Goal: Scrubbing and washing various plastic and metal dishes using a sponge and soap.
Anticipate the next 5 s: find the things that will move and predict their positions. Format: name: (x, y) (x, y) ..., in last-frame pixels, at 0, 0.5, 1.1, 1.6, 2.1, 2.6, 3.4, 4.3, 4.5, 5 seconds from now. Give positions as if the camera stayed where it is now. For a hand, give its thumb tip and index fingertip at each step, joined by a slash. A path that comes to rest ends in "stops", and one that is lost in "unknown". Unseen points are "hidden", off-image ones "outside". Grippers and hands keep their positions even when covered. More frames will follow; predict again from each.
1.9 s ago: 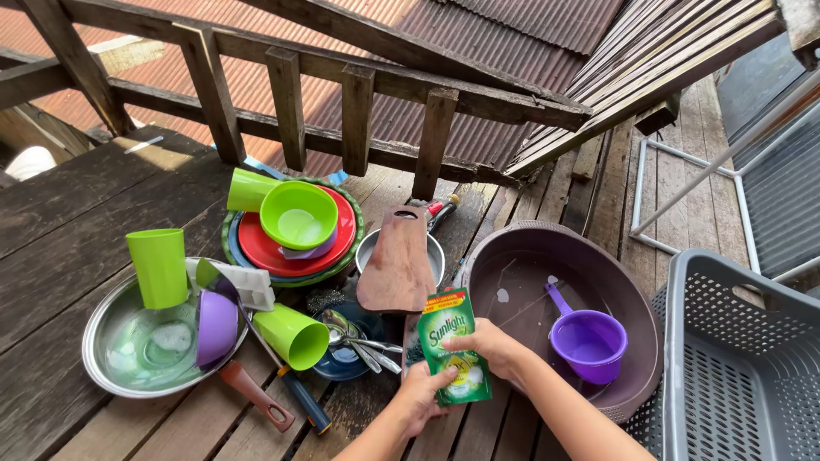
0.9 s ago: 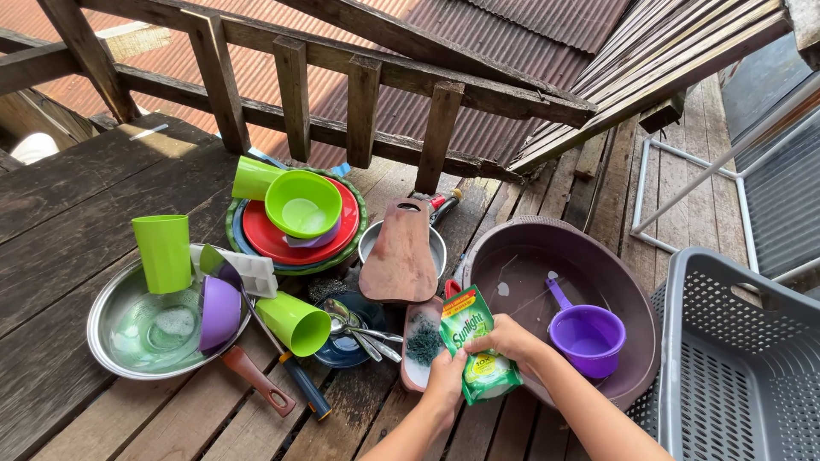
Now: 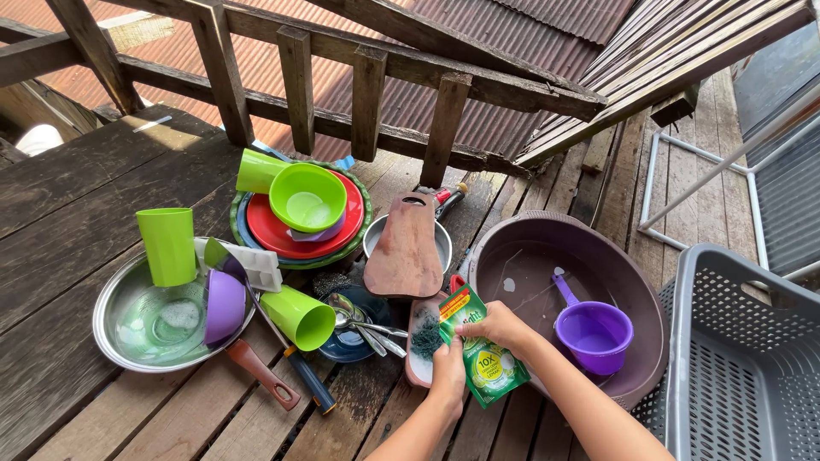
green Sunlight dish soap pouch: (480, 347) (478, 343) (484, 345) (484, 344) (484, 342) (485, 343) (453, 327) (380, 269) (434, 231) (480, 231)
left hand: (455, 335)/(471, 335) (458, 339)/(468, 342) (470, 348)/(481, 346) (470, 349)/(481, 347) (478, 350)/(481, 337) (476, 352)/(483, 341) (435, 331)/(439, 330) (348, 281)/(348, 268) (377, 275)/(377, 258) (430, 273)/(433, 260)
right hand: (456, 332)/(458, 328) (458, 327)/(462, 325) (466, 329)/(465, 321) (466, 329)/(467, 320) (470, 325)/(472, 317) (466, 323)/(474, 316) (464, 312)/(456, 315) (396, 257)/(398, 262) (447, 233)/(446, 235) (486, 232)/(485, 232)

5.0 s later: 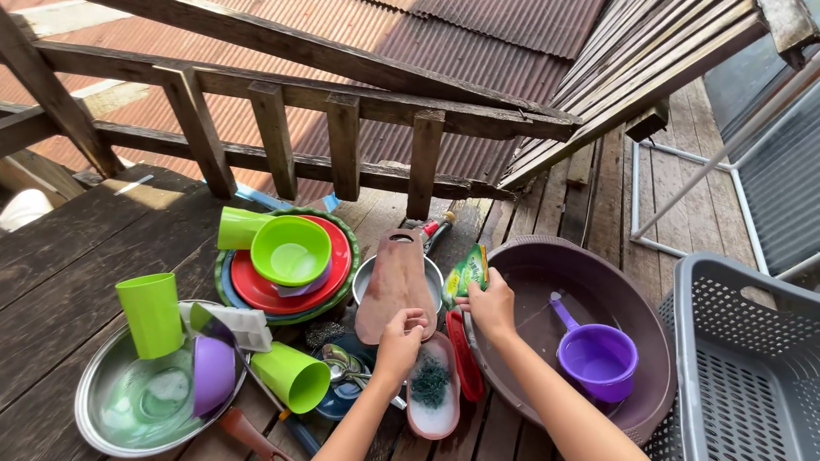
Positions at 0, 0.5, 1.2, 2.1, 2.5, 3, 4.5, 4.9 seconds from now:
green Sunlight dish soap pouch: (466, 278) (460, 291) (456, 310) (456, 310) (456, 311) (448, 292) (445, 267) (434, 258)
left hand: (420, 327)/(422, 312) (427, 329)/(431, 316) (413, 357)/(420, 349) (397, 383)/(404, 377) (393, 363)/(400, 357) (414, 340)/(415, 316) (385, 335)/(399, 310) (408, 361)/(405, 325)
right hand: (472, 280)/(471, 279) (459, 301)/(464, 311) (450, 370)/(440, 362) (438, 356)/(441, 348) (443, 338)/(444, 325) (442, 323)/(441, 314) (442, 304)/(447, 287) (437, 302)/(435, 282)

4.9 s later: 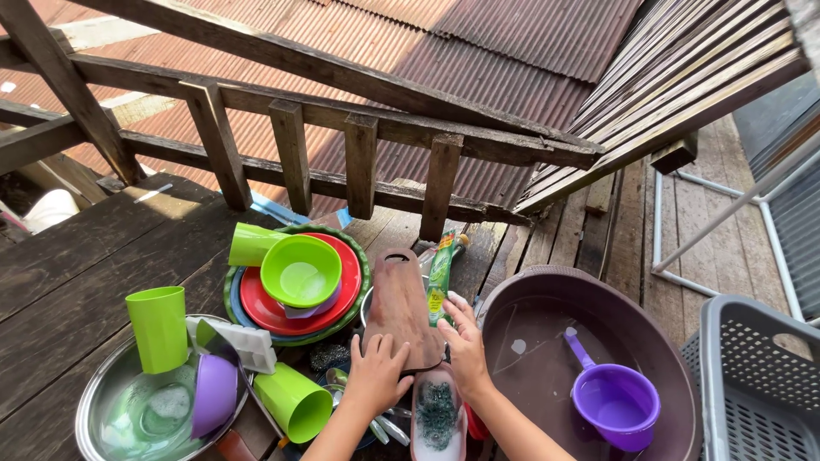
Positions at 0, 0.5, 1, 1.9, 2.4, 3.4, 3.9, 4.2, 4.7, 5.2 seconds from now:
green Sunlight dish soap pouch: (441, 275) (395, 310) (324, 378) (247, 429) (260, 430) (202, 382) outside outside outside outside
left hand: (409, 379)/(408, 342) (380, 325)/(385, 317) (312, 390)/(317, 374) (239, 411)/(227, 385) (243, 429)/(239, 381) (183, 365)/(179, 364) outside outside outside outside
right hand: (441, 321)/(441, 300) (434, 336)/(420, 322) (336, 362)/(328, 355) (258, 417)/(263, 430) (270, 430)/(276, 415) (233, 374)/(237, 357) outside/(45, 415) outside outside outside

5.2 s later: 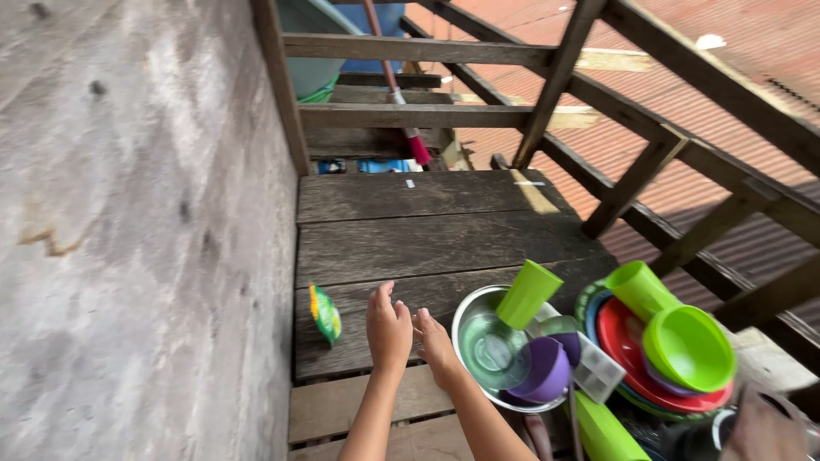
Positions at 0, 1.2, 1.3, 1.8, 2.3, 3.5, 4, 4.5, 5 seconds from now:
left hand: (397, 303)/(390, 283) outside outside outside outside outside outside outside outside
right hand: (423, 309)/(409, 313) outside outside outside outside outside outside outside outside

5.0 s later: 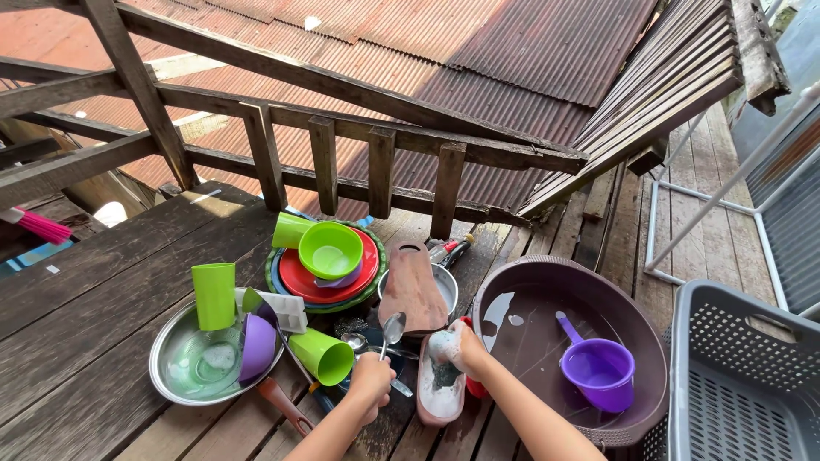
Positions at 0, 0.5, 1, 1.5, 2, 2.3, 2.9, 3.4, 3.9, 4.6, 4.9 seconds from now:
dark green mesh scrubbing sponge: (445, 356) (451, 361) (455, 339) (449, 315) (437, 320) (439, 311) (426, 312) (425, 301) (438, 311) (427, 286) (433, 279)
metal spoon: (389, 338) (418, 336) (419, 324) (434, 339) (437, 349) (434, 341) (417, 344) (417, 335) (430, 346) (407, 312) (414, 307)
left hand: (387, 359)/(390, 364) (414, 370)/(419, 361) (413, 353)/(421, 351) (434, 357)/(446, 353) (439, 360)/(451, 358) (434, 355)/(446, 353) (418, 361)/(429, 356) (419, 354)/(429, 349) (429, 367)/(439, 362) (407, 326)/(415, 326) (413, 329)/(422, 326)
right hand: (433, 349)/(439, 353) (444, 350)/(443, 348) (458, 318)/(449, 318) (472, 286)/(453, 288) (428, 321)/(428, 306) (433, 297)/(429, 294) (412, 323)/(410, 306) (411, 297)/(411, 288) (422, 316)/(421, 298) (407, 291)/(415, 271) (421, 266)/(421, 258)

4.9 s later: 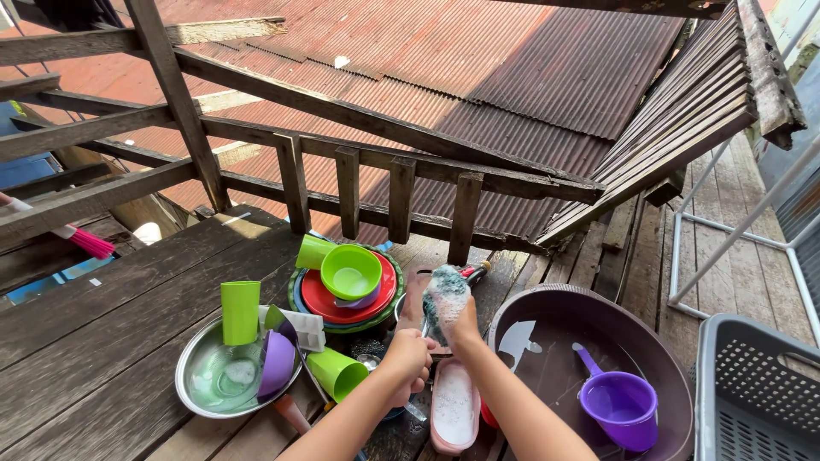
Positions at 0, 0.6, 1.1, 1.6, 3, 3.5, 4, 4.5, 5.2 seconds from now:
dark green mesh scrubbing sponge: (445, 298) (440, 308) (460, 299) (447, 300) (417, 317) (418, 321) (434, 293) (431, 286) (438, 291)
metal spoon: (425, 325) (432, 340) (438, 330) (425, 322) (385, 296) (391, 280) (413, 359) (415, 326) (418, 337)
left hand: (424, 346)/(433, 344) (437, 352)/(445, 351) (441, 344)/(450, 348) (433, 328)/(435, 332) (362, 269)/(365, 278) (388, 284)/(397, 294) (419, 318)/(428, 315) (413, 323)/(418, 330) (420, 339)/(425, 338)
right hand: (433, 285)/(433, 278) (430, 304)/(431, 296) (455, 276)/(452, 279) (434, 309)/(431, 307) (404, 330)/(396, 310) (408, 334)/(400, 312) (444, 281)/(419, 283) (408, 296)/(412, 280) (414, 312)/(416, 291)

